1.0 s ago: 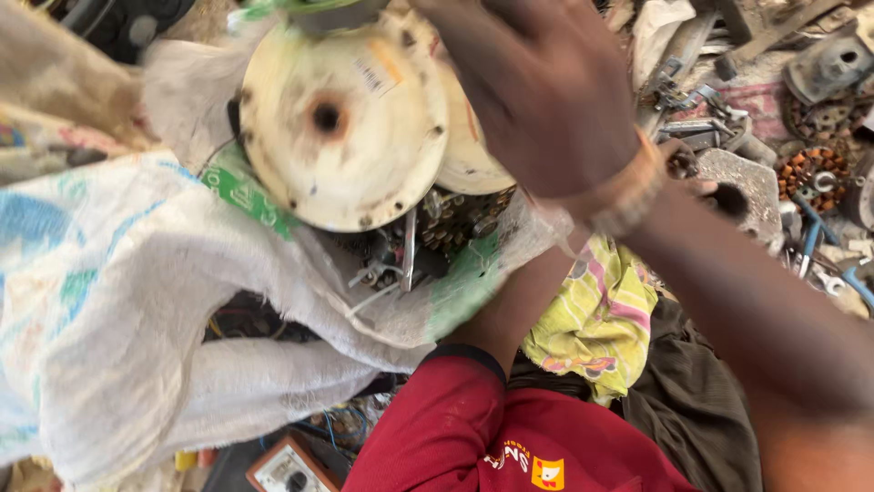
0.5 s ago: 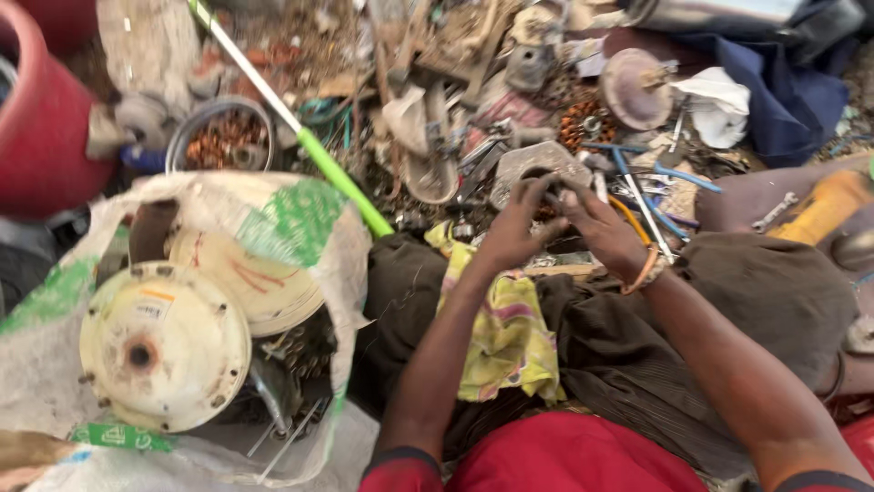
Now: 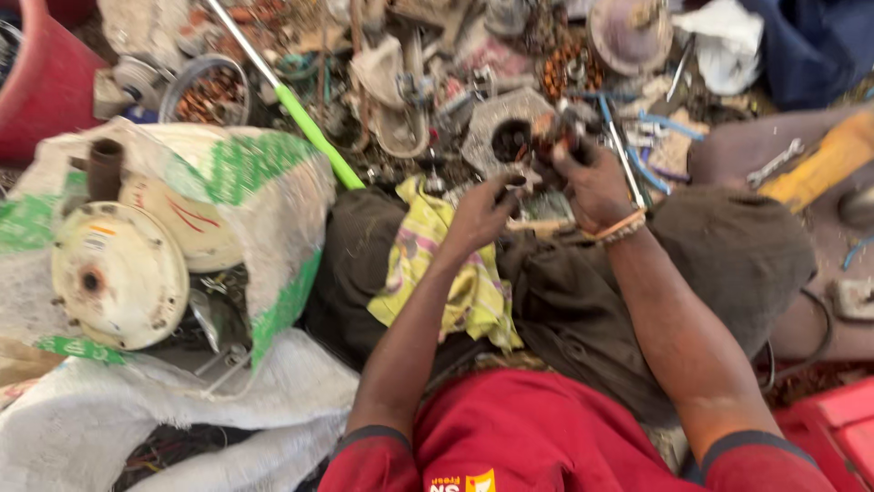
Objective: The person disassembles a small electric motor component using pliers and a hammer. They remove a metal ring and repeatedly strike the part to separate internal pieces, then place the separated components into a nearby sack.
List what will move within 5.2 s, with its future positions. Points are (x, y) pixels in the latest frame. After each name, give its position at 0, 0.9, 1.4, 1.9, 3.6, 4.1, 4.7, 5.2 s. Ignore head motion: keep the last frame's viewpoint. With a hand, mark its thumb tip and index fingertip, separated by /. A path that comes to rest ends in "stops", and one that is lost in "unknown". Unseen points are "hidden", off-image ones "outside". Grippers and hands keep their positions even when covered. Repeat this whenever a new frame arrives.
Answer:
small motor component with copper windings: (553, 139) (535, 172) (520, 175) (522, 189) hidden hidden hidden hidden
left hand: (523, 193)/(520, 178) (493, 173)/(517, 157) (514, 179)/(509, 165) (517, 197)/(510, 170) (402, 245)/(409, 220) (487, 408)/(488, 363) (457, 402)/(460, 393) (453, 391)/(454, 368)
right hand: (557, 148)/(552, 137) (547, 193)/(539, 166) (523, 204)/(541, 162) (534, 207)/(535, 170) (505, 138)/(512, 127) unknown

